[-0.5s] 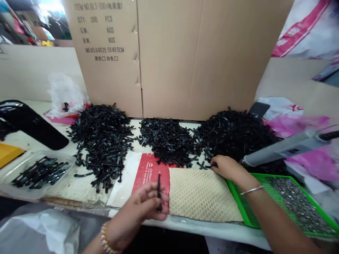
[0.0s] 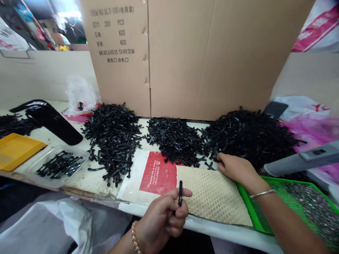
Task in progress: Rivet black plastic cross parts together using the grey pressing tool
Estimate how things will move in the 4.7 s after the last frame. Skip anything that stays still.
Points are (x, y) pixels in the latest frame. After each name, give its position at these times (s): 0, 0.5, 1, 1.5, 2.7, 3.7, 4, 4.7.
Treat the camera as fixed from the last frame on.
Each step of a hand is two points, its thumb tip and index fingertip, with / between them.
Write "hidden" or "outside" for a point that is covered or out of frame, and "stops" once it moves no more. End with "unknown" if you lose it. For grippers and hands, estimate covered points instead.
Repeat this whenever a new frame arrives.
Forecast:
black plastic strip: (181, 193) (183, 195) (191, 205) (195, 208) (180, 198) (187, 224) (194, 233) (195, 228)
black plastic strip: hidden (194, 190) (200, 213) (202, 219) (182, 208) (190, 238) (196, 248) (197, 245)
small black plastic cross: hidden hidden hidden hidden (208, 164) (200, 200) (196, 205) (195, 202)
left hand: (180, 208)/(187, 195) (187, 199)/(188, 199) (194, 216)/(193, 215) (199, 217)/(196, 220) (184, 194)/(186, 198) (195, 220)/(195, 225) (204, 231)/(201, 237) (204, 223)/(205, 221)
right hand: (222, 163)/(219, 162) (205, 188)/(197, 177) (197, 216)/(196, 211) (200, 220)/(197, 216) (205, 160)/(204, 161) (201, 205)/(196, 187) (198, 210)/(191, 190) (200, 208)/(191, 189)

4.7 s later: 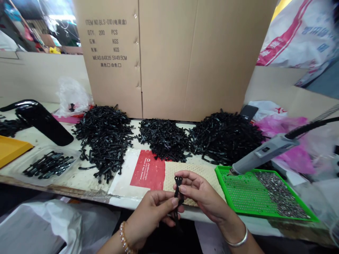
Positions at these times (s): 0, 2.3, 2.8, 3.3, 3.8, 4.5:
black plastic strip: (176, 206) (182, 193) (180, 198) stops
black plastic strip: (177, 219) (184, 203) (184, 209) (183, 207) (181, 207) (180, 207)
small black plastic cross: (177, 186) (182, 178) stops
left hand: (183, 199)/(186, 201) (184, 195)/(179, 187) (186, 192)/(172, 175) (184, 188)/(171, 174) (183, 189)/(171, 176) (182, 191)/(172, 178)
right hand: (180, 189)/(175, 177) (185, 182)/(184, 172) (185, 181)/(183, 171) (186, 180)/(184, 168) (186, 182)/(184, 167) (186, 184)/(183, 170)

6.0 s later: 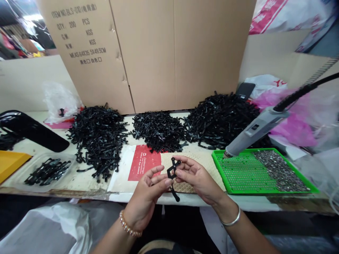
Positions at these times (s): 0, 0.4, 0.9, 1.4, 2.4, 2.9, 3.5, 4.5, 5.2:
grey corded pressing tool: (254, 131) (254, 131) (254, 131) (254, 131) (254, 131) (254, 131) (292, 115) (285, 139) (282, 137)
black plastic strip: (171, 181) (162, 173) (160, 178) (163, 178) (168, 177) (187, 166) (203, 162) (205, 164) (207, 164)
black plastic strip: (174, 191) (171, 182) (169, 184) (172, 184) (178, 184) (196, 174) (208, 172) (210, 174) (211, 174)
small black plastic cross: (173, 167) (165, 170) (166, 176) (168, 176) (174, 176) (192, 166) (208, 162) (209, 164) (210, 163)
left hand: (172, 180)/(162, 167) (168, 174)/(167, 169) (168, 185)/(163, 178) (178, 219)/(191, 216) (171, 191)/(174, 180) (198, 166)/(192, 167) (212, 165)/(206, 166) (212, 168)/(209, 168) (219, 167)/(209, 168)
right hand: (176, 172)/(173, 158) (170, 176)/(169, 171) (173, 191)/(172, 177) outside/(108, 234) (181, 189)/(177, 176) (208, 176)/(210, 159) (239, 133)/(242, 120) (239, 146)/(236, 144) (236, 147)/(235, 145)

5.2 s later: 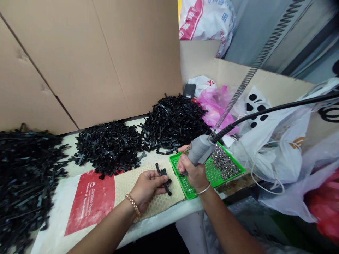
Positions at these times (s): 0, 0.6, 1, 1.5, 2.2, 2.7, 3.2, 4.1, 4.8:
grey corded pressing tool: (198, 152) (197, 153) (197, 154) (213, 146) (186, 141) (184, 142) (182, 142) (172, 143) (201, 158)
right hand: (181, 155)/(180, 151) (179, 155)/(179, 152) (179, 156)/(180, 152) (191, 146)/(190, 143) (170, 142)/(169, 140) (168, 143)/(167, 140) (165, 145)/(165, 141) (155, 150)/(156, 147) (182, 159)/(183, 156)

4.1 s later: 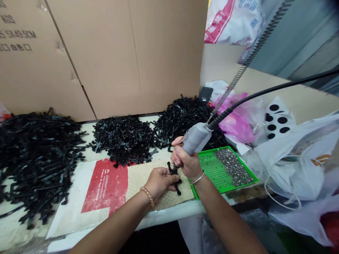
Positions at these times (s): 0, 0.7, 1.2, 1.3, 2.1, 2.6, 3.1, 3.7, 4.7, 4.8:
grey corded pressing tool: (193, 143) (218, 160) (217, 159) (217, 159) (217, 159) (218, 160) (219, 154) (212, 153) stops
right hand: (175, 147)/(174, 144) (199, 159)/(199, 156) (199, 159)/(198, 155) (198, 159)/(197, 156) (198, 159)/(197, 156) (197, 160)/(198, 158) (199, 154)/(196, 151) (193, 155)/(192, 151) stops

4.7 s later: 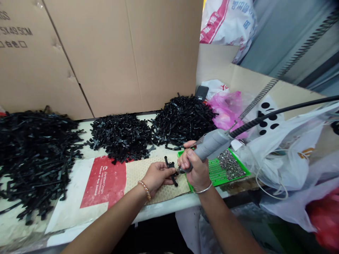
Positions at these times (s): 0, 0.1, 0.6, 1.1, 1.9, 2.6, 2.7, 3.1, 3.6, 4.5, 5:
grey corded pressing tool: (207, 148) (206, 148) (202, 150) (193, 151) (213, 157) (212, 157) (212, 157) (215, 157) (204, 141) (202, 142) (201, 143)
left hand: (181, 168)/(173, 172) (181, 168)/(174, 171) (181, 168)/(172, 172) (180, 169)/(173, 173) (175, 175)/(177, 172) (175, 174)/(177, 172) (175, 174)/(177, 172) (177, 175)/(177, 172) (177, 175)/(177, 171) (179, 174)/(177, 171) (176, 174)/(177, 171)
right hand: (187, 150)/(186, 146) (187, 150)/(186, 147) (182, 152)/(182, 149) (177, 159)/(175, 152) (195, 157)/(195, 153) (194, 158)/(194, 154) (193, 158)/(194, 154) (197, 157)/(198, 153) (186, 141)/(186, 138) unknown

